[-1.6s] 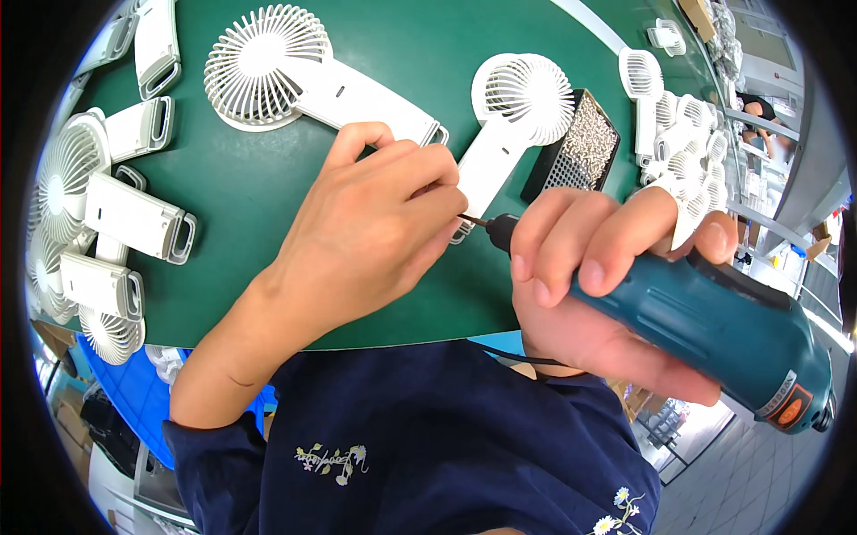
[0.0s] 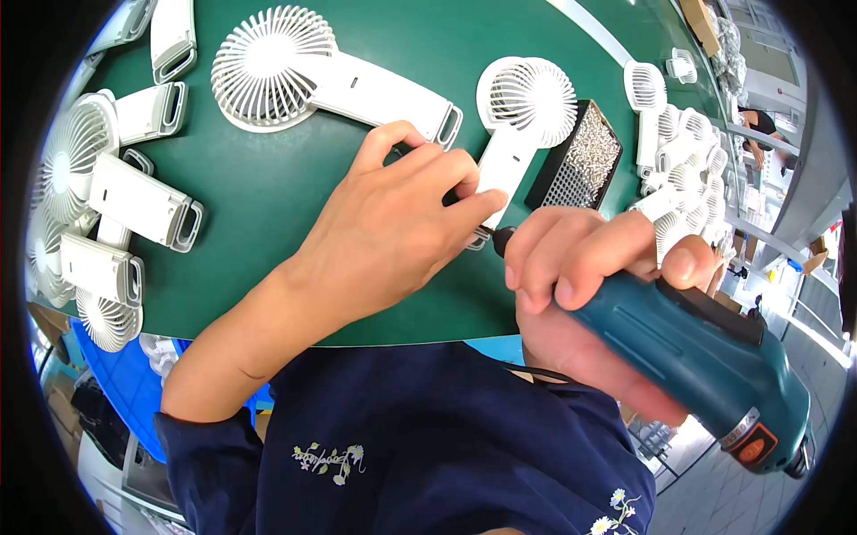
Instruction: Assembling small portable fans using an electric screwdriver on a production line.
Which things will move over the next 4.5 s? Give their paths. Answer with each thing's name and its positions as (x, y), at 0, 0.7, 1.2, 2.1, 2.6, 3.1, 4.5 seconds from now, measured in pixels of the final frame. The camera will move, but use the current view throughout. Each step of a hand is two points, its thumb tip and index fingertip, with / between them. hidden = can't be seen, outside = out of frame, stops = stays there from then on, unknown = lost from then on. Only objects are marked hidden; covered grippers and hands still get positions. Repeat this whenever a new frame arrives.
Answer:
teal electric screwdriver: (676, 348) (692, 309) (683, 183) (705, 187) (730, 98) (720, 29) (662, 153)
white portable fan: (513, 143) outside stops
white portable fan: (328, 80) (328, 80) (302, 53) (357, 166) (351, 154) (347, 151) (331, 165)
left hand: (459, 235)/(495, 201) (479, 32)/outside (325, 71)/(377, 21) (423, 176)/(427, 153) (415, 132)/(407, 113) (399, 111)/(401, 69) (402, 114)/(414, 92)
right hand: (668, 450)/(706, 279) (698, 353)/(711, 264) (693, 266)/(662, 101) (760, 266)/(758, 110) unknown

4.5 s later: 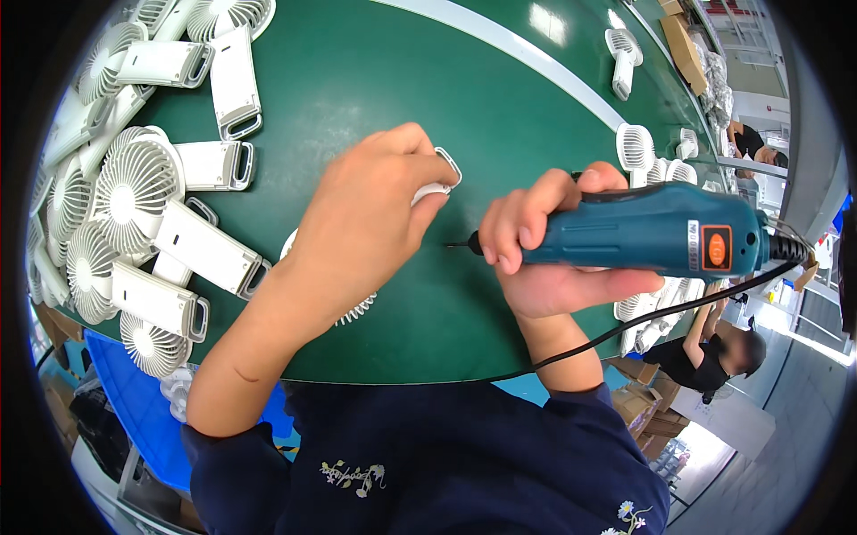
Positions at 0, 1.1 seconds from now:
teal electric screwdriver: (629, 233) (678, 247)
white portable fan: (375, 234) (376, 253)
left hand: (436, 196)/(445, 179) (449, 245)/(442, 237)
right hand: (675, 310)/(601, 168) (737, 314)/(710, 158)

